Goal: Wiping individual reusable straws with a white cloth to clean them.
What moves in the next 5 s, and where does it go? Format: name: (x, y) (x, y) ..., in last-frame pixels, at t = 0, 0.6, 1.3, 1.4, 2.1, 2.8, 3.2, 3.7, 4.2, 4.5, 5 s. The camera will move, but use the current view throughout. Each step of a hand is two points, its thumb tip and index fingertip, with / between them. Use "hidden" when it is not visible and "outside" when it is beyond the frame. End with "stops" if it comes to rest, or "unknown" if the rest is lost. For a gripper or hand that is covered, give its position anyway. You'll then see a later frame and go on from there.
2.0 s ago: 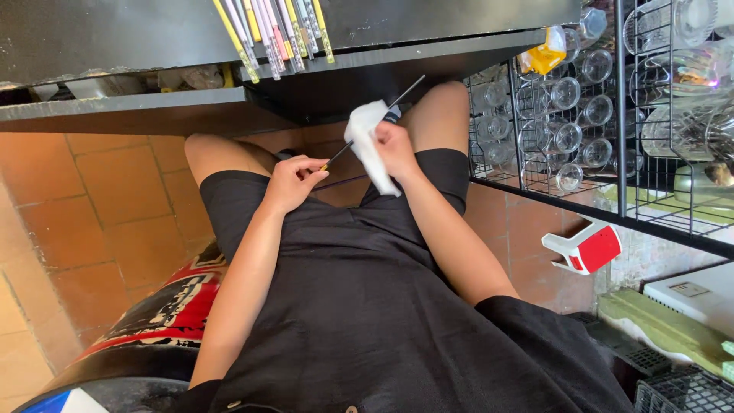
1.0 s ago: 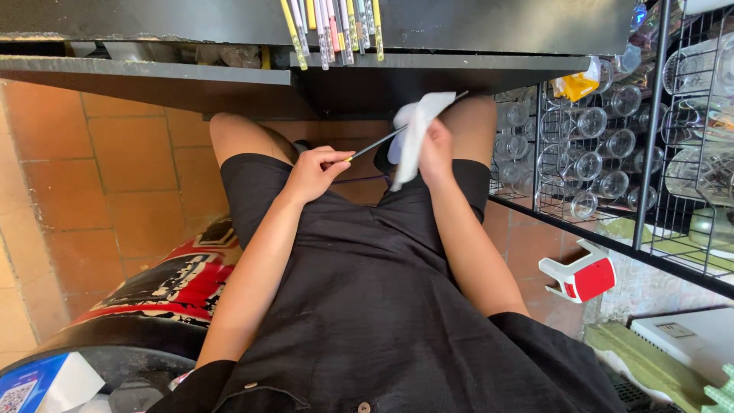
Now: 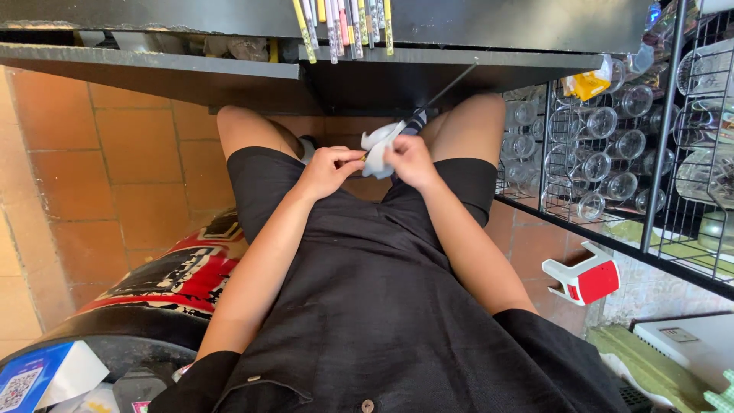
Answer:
thin black straw with gold tip: (419, 111) (421, 123) (430, 120) (432, 124) (425, 122) (430, 110) (422, 117) (423, 115) (430, 119) (422, 122) (423, 116)
white cloth: (381, 148) (467, 116) (405, 131) (391, 138) (462, 121) (371, 141) (445, 120) (440, 111) (394, 132) (459, 123) (405, 127)
left hand: (361, 164)/(366, 153) (347, 144)/(352, 134) (348, 143)/(354, 142) (350, 146)/(357, 144) (345, 139)/(349, 139) (351, 145)/(358, 154) (346, 141)/(347, 134) (349, 140)/(350, 135) (352, 142)/(353, 137) (340, 133)/(341, 131) (342, 136)/(344, 137)
right hand: (388, 147)/(381, 143) (471, 113)/(477, 100) (393, 133)/(390, 124) (383, 140)/(381, 127) (478, 110)/(479, 100) (371, 150)/(362, 142) (455, 111)/(456, 102) (432, 112)/(436, 102) (395, 135)/(391, 126) (472, 111)/(473, 99) (408, 122)/(406, 118)

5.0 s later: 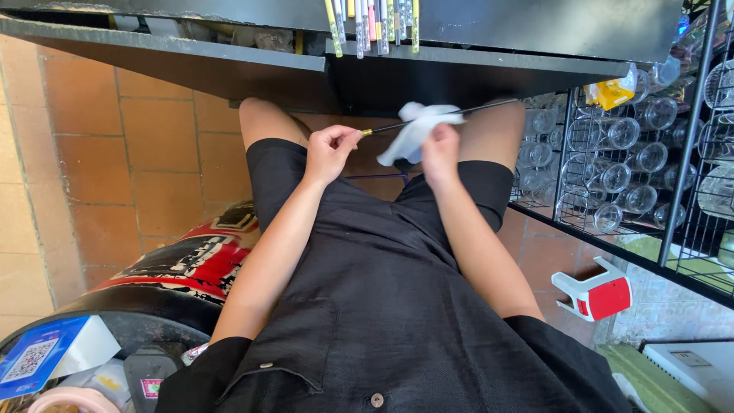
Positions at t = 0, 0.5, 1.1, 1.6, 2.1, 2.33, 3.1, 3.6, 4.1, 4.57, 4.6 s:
thin black straw with gold tip: (439, 117) (444, 114) (441, 115) (443, 115) (430, 117) (441, 120) (432, 118) (446, 117) (439, 121) (448, 133) (448, 133)
white cloth: (420, 128) (434, 120) (440, 131) (434, 125) (453, 123) (399, 138) (466, 119) (386, 150) (472, 122) (394, 148) (392, 147)
left hand: (358, 134)/(360, 135) (365, 138)/(366, 134) (365, 139)/(364, 135) (365, 138)/(365, 135) (349, 127)/(354, 135) (361, 137)/(365, 140) (353, 132)/(356, 127) (371, 152)/(372, 148) (358, 131)/(363, 137) (367, 143)/(372, 146) (368, 145)/(373, 147)
right hand: (423, 124)/(421, 119) (436, 121)/(434, 114) (442, 116)/(440, 112) (438, 124)/(437, 116) (459, 114)/(459, 108) (402, 135)/(400, 130) (473, 111)/(475, 102) (388, 150)/(381, 141) (483, 110)/(485, 100) (387, 149)/(382, 139) (386, 151)/(380, 140)

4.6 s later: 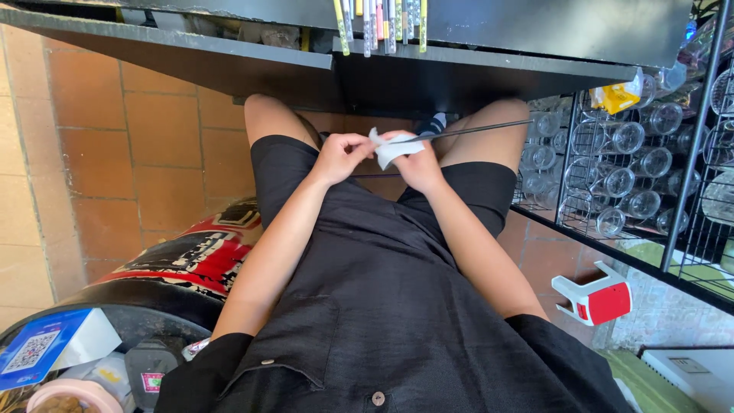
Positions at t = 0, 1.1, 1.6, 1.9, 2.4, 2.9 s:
thin black straw with gold tip: (451, 132) (445, 116) (457, 115) (442, 122) (447, 117) (440, 130)
white cloth: (395, 146) (453, 119) (417, 133) (472, 125) (415, 137) (459, 133)
left hand: (371, 143)/(375, 145) (371, 143)/(371, 137) (375, 144)/(374, 136) (361, 131)/(362, 128) (374, 149)/(371, 145) (376, 163)/(375, 156)
right hand: (389, 149)/(383, 138) (454, 116)/(453, 108) (414, 135)/(410, 125) (485, 115)/(485, 103) (414, 135)/(411, 127) (470, 116)/(468, 110)

